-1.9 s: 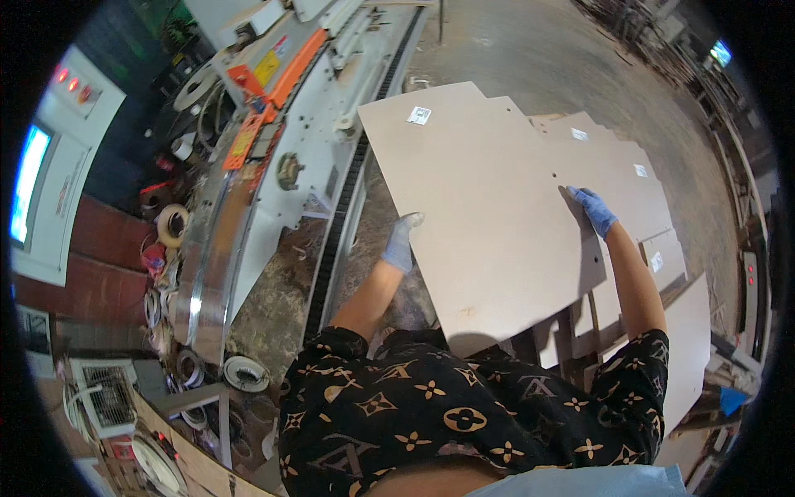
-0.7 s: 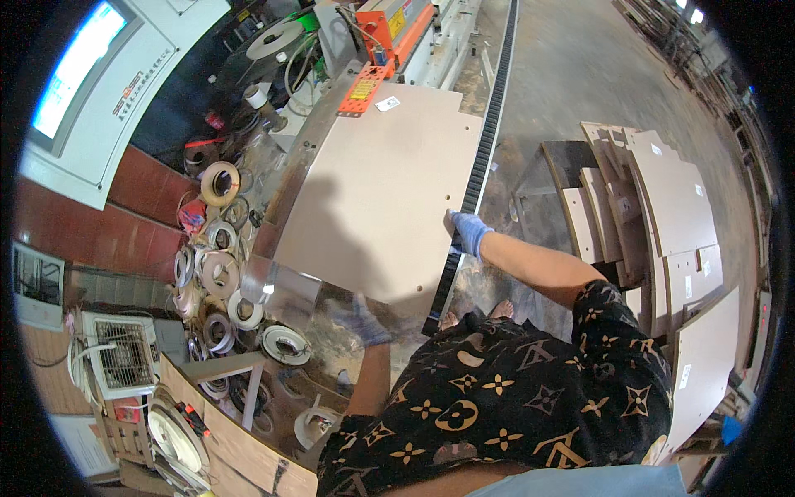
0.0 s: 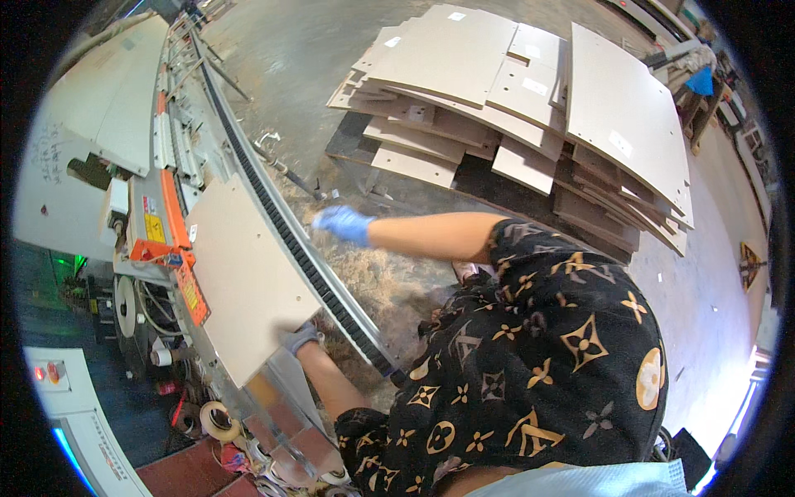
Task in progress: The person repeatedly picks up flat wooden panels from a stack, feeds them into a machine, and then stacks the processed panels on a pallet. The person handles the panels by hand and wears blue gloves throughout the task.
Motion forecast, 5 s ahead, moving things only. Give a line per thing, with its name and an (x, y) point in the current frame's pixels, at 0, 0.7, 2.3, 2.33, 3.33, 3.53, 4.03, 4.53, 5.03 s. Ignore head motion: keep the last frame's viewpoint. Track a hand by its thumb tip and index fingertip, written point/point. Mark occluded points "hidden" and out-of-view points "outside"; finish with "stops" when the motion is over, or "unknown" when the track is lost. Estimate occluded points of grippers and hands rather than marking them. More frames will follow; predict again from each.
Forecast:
large notched beige panel: (248, 276) (177, 95) (177, 95) (177, 95) (177, 95) (177, 95) (177, 95) (177, 95) hidden
rectangular beige panel with label: (445, 52) (427, 46) (289, 274) (289, 281) (194, 294) (184, 269) (243, 98) stops
large notched beige panel with holes: (625, 118) (625, 118) (625, 118) (625, 118) (625, 118) (625, 118) (625, 118) (618, 96) (606, 100)
left hand: (273, 327)/(276, 313) (334, 163)/(316, 163) (269, 340)/(273, 328) (268, 345)/(271, 333) (284, 409)/(268, 422) (291, 407)/(273, 414) (266, 374)/(247, 382) (358, 226)/(330, 207) (502, 159)/(509, 151)
right hand: (313, 221)/(314, 223) (406, 136)/(409, 112) (326, 210)/(323, 207) (324, 217)/(323, 214) (277, 278)/(277, 273) (265, 263)/(265, 260) (394, 180)/(391, 169) (671, 174)/(657, 175) (573, 244)/(561, 233)

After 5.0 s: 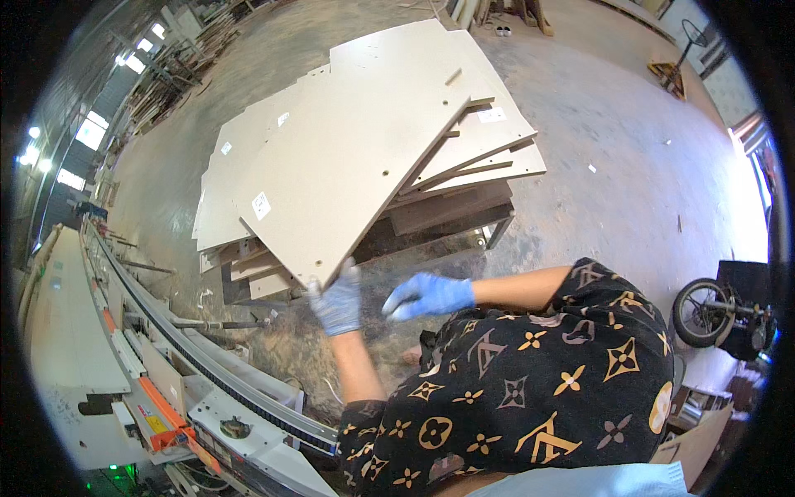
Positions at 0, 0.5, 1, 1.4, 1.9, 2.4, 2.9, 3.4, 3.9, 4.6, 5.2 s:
large notched beige panel with holes: (348, 155) (321, 160) (289, 313) (240, 424) (227, 484) (219, 487) (195, 422) (132, 316) stops
narrow beige strip with four holes: hidden hidden hidden (308, 122) (308, 122) (308, 122) (308, 122) (308, 122) (284, 210) (297, 362) (306, 284)
squarish beige panel with central label: hidden hidden (391, 73) (391, 73) (391, 73) (391, 73) (391, 73) (391, 73) (391, 73) (385, 79) (365, 142)
left hand: (313, 279)/(323, 257) (350, 193)/(352, 189) (304, 337)/(302, 324) (270, 427)/(267, 410) (275, 480)/(270, 484) (304, 494)/outside (288, 471)/(281, 473) (261, 389)/(252, 382) (295, 339)/(292, 327) (304, 369)/(293, 365) (310, 294)/(293, 282)
right hand: (396, 308)/(387, 302) (442, 101)/(444, 85) (389, 125)/(397, 113) (265, 263)/(272, 243) (277, 381)/(284, 380) (280, 419)/(293, 414) (255, 407)/(253, 403) (326, 170)/(328, 171) (316, 237)/(321, 240) (458, 89)/(465, 94) (441, 99)/(449, 99)

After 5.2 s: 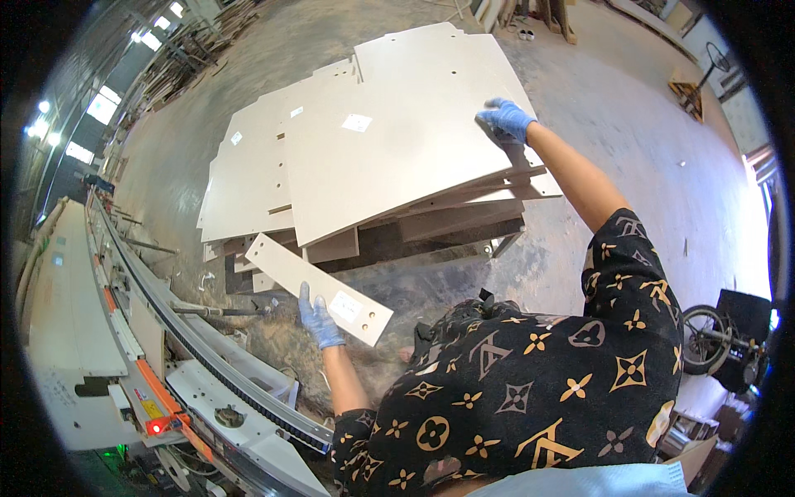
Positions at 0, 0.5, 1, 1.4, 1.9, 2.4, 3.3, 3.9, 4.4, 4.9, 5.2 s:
narrow beige strip with four holes: (318, 290) (295, 329) (275, 469) outside (277, 491) (247, 451) (232, 434) (241, 410) (234, 419) (213, 408) (211, 406)
squarish beige panel with central label: (391, 149) (353, 189) (249, 359) (231, 425) (203, 436) (167, 425) (123, 411) stops
left hand: (322, 300)/(304, 285) (308, 342)/(291, 332) (300, 469)/(284, 468) outside (304, 485)/(303, 492) (268, 449)/(266, 458) (247, 418)/(245, 430) (252, 395)/(250, 398) (244, 412)/(245, 421) (222, 411)/(225, 413) (225, 410)/(234, 416)
right hand: (475, 113)/(482, 113) (443, 172)/(435, 177) (318, 292)/(310, 290) (261, 363)/(263, 365) (243, 377)/(243, 371) (232, 381)/(234, 378) (223, 367)/(222, 370) (246, 356)/(246, 357) (250, 383)/(227, 378) (229, 382)/(212, 385) (225, 380)/(207, 386)

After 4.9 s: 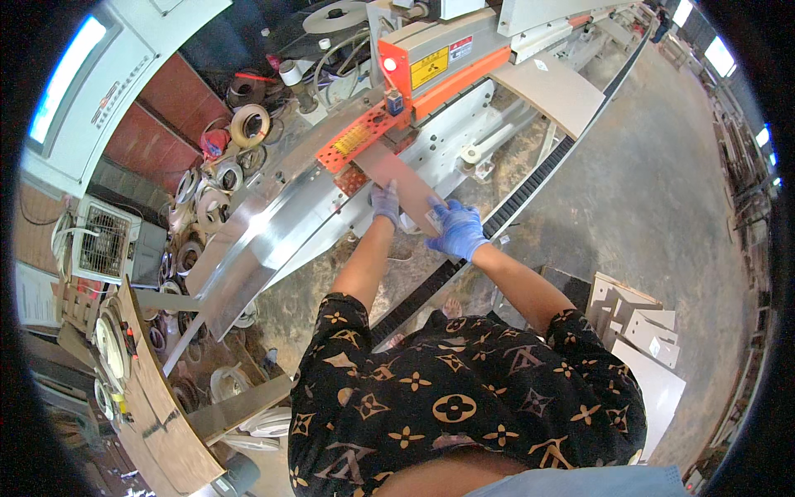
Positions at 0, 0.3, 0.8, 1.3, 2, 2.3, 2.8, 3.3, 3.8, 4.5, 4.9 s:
narrow beige strip with four holes: (400, 184) (404, 180) (415, 168) (450, 143) (547, 136) (547, 136) (547, 136) (547, 136) hidden hidden hidden
oblong beige panel with drilled holes: outside outside outside outside outside outside outside outside outside (318, 311) (308, 247)
left hand: (394, 177)/(389, 173) (394, 176)/(382, 181) (402, 168)/(397, 168) (435, 133)/(427, 138) outside outside outside outside (514, 450)/(527, 448) (337, 313)/(345, 299) (339, 247)/(353, 238)
right hand: (430, 243)/(435, 200) (435, 236)/(435, 189) (444, 222)/(444, 177) (472, 183)/(476, 151) (495, 377)/(513, 368) outside outside outside outside (514, 450)/(522, 434) (500, 442)/(508, 428)

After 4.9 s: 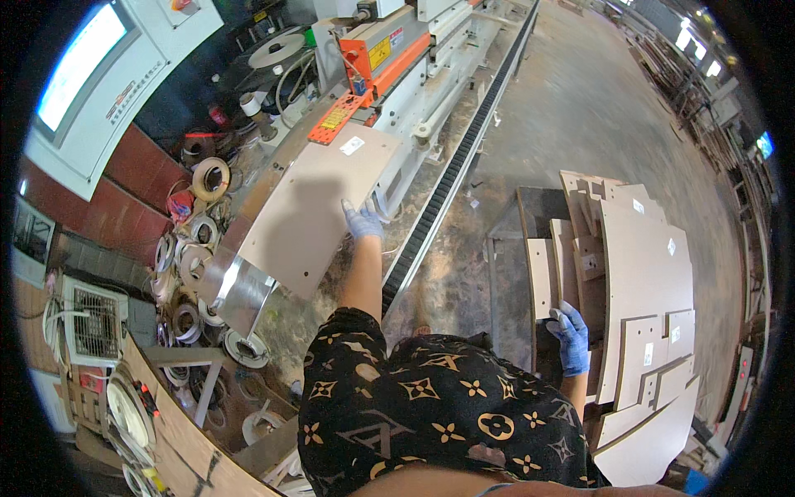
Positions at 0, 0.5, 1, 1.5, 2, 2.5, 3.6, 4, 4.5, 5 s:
oblong beige panel with drilled holes: (317, 205) (346, 164) (385, 147) (447, 123) hidden hidden hidden hidden hidden hidden
large rectangular beige panel with corner label: (652, 441) (652, 441) (652, 441) (645, 448) (629, 441) (641, 455) (619, 449) (611, 337) (541, 273) (451, 234)
left hand: (343, 205)/(353, 198) (386, 150)/(401, 149) (495, 180)/(500, 174) (502, 262)/(513, 259) (591, 406)/(582, 405) (594, 421)/(615, 400) (566, 449)/(565, 446) (498, 206)/(512, 198) (387, 219)/(391, 209) (311, 301)/(313, 300)
right hand: (562, 318)/(560, 305) (570, 338)/(570, 327) (618, 426)/(625, 429) (643, 418)/(650, 436) (597, 491)/outside outside outside (625, 466)/(627, 447) (656, 337)/(661, 321) (561, 176)/(563, 165)

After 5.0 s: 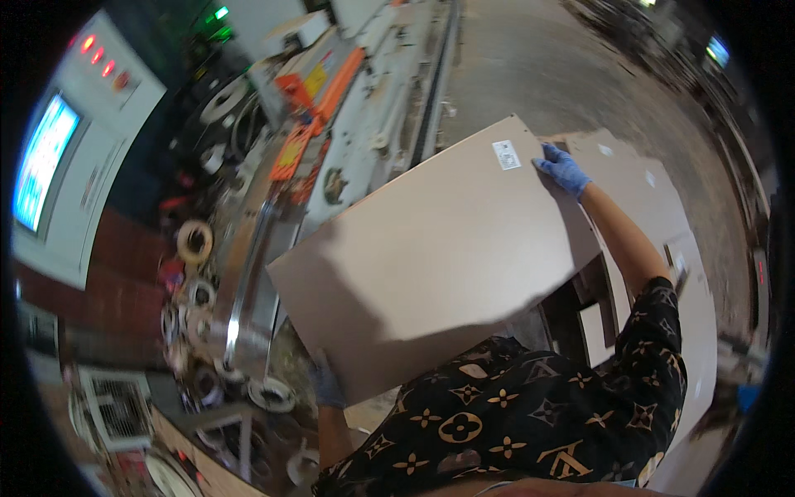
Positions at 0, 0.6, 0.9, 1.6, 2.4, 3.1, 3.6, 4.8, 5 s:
large rectangular beige panel with corner label: (435, 255) (347, 351) (363, 315) (403, 253) (384, 200) (404, 155) (430, 51) stops
small rectangular beige board: (676, 296) (676, 296) (676, 296) (676, 296) (676, 296) (676, 296) (676, 296) (389, 212) (334, 185)
narrow beige strip with paired holes: (669, 323) (669, 323) (669, 323) (669, 323) (669, 323) (669, 323) (669, 323) (684, 276) (675, 267)
left hand: (317, 350)/(320, 347) (390, 429)/(398, 413) (431, 372)/(452, 354) (466, 316)/(457, 297) (340, 229)/(331, 232) (342, 179)/(347, 182) (422, 218)/(415, 205) (401, 215)/(393, 210) (337, 189)/(333, 189)
right hand: (531, 162)/(530, 149) (326, 241)/(318, 219) (392, 265)/(382, 240) (489, 259)/(480, 257) (467, 223)/(471, 215) (470, 199)/(468, 202) (662, 304)/(680, 309) (673, 295)/(687, 287) (668, 279)/(676, 272)

